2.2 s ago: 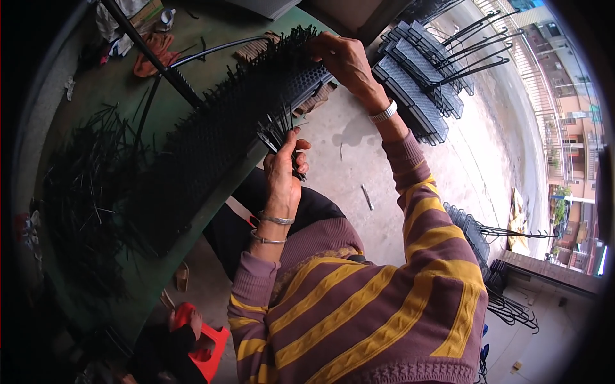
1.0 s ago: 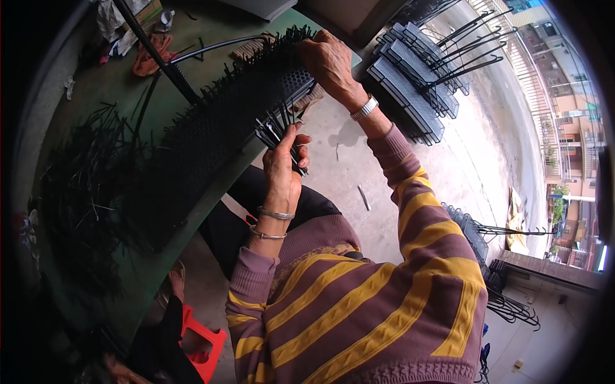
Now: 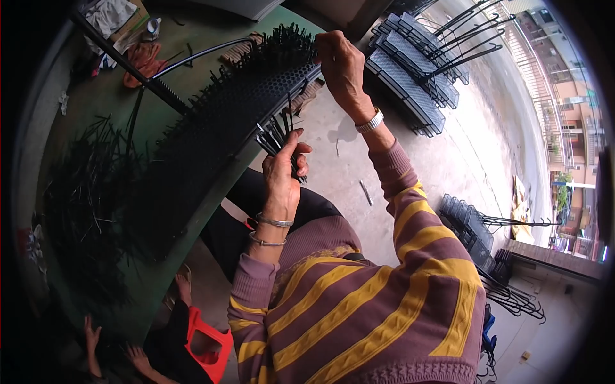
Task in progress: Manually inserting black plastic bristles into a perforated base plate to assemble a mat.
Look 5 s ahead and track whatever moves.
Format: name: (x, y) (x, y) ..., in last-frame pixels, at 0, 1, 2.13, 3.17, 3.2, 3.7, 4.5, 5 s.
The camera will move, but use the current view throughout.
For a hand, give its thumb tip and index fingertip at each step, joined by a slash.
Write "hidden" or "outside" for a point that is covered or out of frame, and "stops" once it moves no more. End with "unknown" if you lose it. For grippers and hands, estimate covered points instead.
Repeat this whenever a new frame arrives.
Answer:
bundle of black plastic bristles: (278, 138) (279, 139) (277, 140) (267, 146) (267, 145) (263, 138) (265, 143) (266, 146)
left hand: (294, 131)/(300, 131) (298, 133)/(303, 131) (292, 128)/(299, 129) (268, 129)/(277, 130) (266, 129)/(275, 131) (270, 121)/(280, 129) (276, 131)/(286, 131) (271, 130)/(279, 132)
right hand: (324, 43)/(322, 39) (301, 96)/(296, 96) (307, 67)/(312, 66) (323, 47)/(325, 47) (322, 49)/(323, 49) (315, 61)/(320, 59) (305, 87)/(303, 86) (323, 46)/(323, 45)

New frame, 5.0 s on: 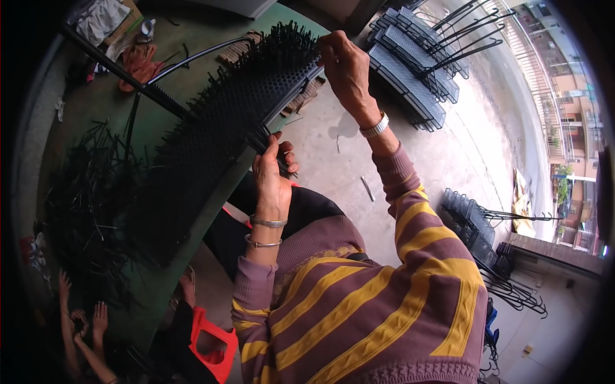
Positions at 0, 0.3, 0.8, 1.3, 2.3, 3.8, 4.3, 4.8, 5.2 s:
left hand: (273, 131)/(281, 133) (271, 136)/(278, 138) (276, 136)/(284, 133) (282, 135)/(290, 134) (275, 132)/(282, 129) (291, 137)/(293, 138) (273, 132)/(281, 128) (274, 134)/(284, 129) (277, 135)/(284, 132)
right hand: (325, 45)/(325, 43) (322, 44)/(321, 45) (313, 52)/(314, 51) (304, 52)/(304, 49) (328, 44)/(328, 42) (294, 99)/(293, 103) (317, 45)/(318, 46) (312, 43)/(314, 44) (309, 42)/(310, 43)

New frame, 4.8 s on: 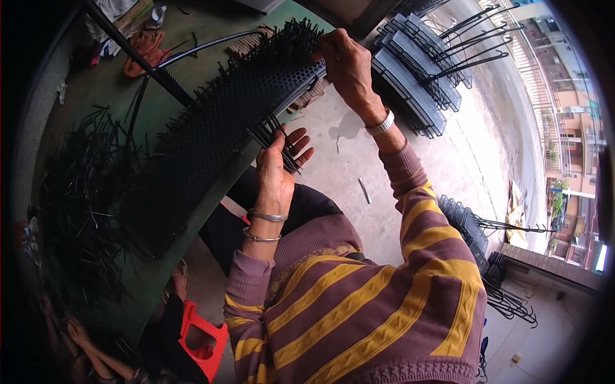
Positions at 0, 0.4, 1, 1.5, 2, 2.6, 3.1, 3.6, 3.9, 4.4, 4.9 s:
left hand: (279, 130)/(288, 125) (282, 131)/(288, 128) (283, 129)/(291, 128) (286, 130)/(294, 129) (287, 130)/(295, 129) (289, 130)/(297, 130) (288, 130)/(296, 129) (294, 128)/(300, 128) (278, 130)/(285, 129) (287, 127)/(296, 125) (289, 128)/(298, 128)
right hand: (324, 42)/(326, 43) (321, 41)/(322, 42) (317, 43)/(316, 42) (330, 50)/(328, 49) (325, 56)/(323, 56) (310, 51)/(313, 50) (306, 54)/(301, 44) (296, 106)/(293, 104) (341, 53)/(339, 50) (324, 41)/(324, 44) (321, 39)/(321, 39)

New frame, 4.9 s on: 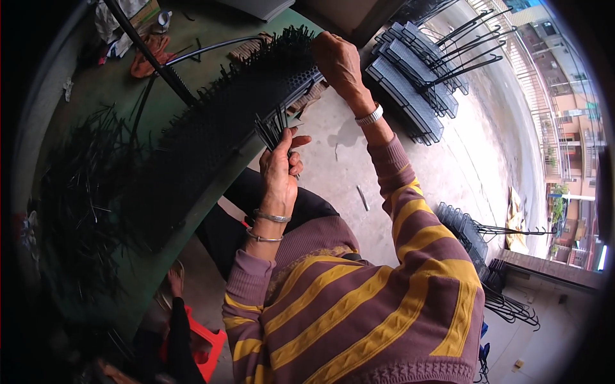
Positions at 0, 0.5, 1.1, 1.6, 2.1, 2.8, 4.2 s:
right hand: (317, 44)/(317, 45) (293, 102)/(288, 100) (331, 53)/(330, 53) (324, 54)/(323, 55) (317, 70)/(318, 67) (299, 97)/(296, 96) (301, 55)/(300, 53)

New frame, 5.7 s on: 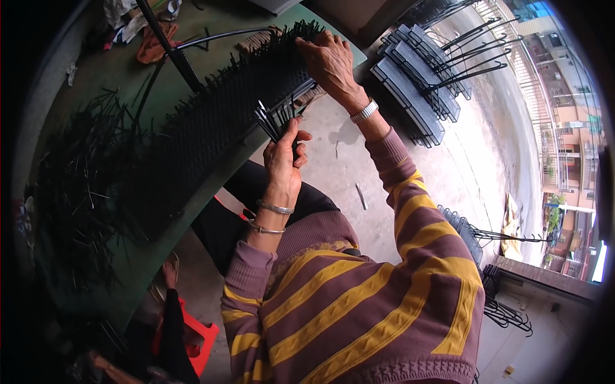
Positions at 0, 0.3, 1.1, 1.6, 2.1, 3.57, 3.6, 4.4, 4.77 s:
bundle of black plastic bristles: (279, 125) (279, 125) (268, 128) (265, 127) (267, 124) (282, 126) (282, 126) (273, 129) (275, 127)
left hand: (293, 118)/(299, 119) (294, 120)/(300, 118) (277, 120)/(286, 120) (277, 117)/(286, 121) (284, 123)/(289, 122) (299, 121)/(303, 126) (299, 121)/(303, 127) (283, 122)/(292, 122) (287, 123)/(296, 124)
right hand: (305, 50)/(300, 40) (291, 95)/(289, 90) (336, 53)/(335, 51) (333, 51)/(332, 49) (315, 47)/(308, 44) (306, 106)/(305, 109) (307, 107)/(306, 109) (326, 57)/(328, 55) (328, 55)/(329, 56)

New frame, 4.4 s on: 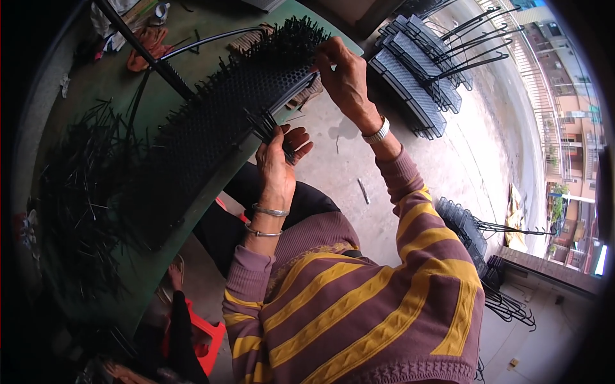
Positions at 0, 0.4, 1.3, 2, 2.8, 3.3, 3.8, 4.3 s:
right hand: (319, 55)/(321, 53) (321, 53)/(322, 54) (305, 44)/(307, 50) (307, 56)/(304, 53) (307, 92)/(305, 95) (328, 52)/(327, 51) (315, 60)/(315, 58) (307, 57)/(308, 56)

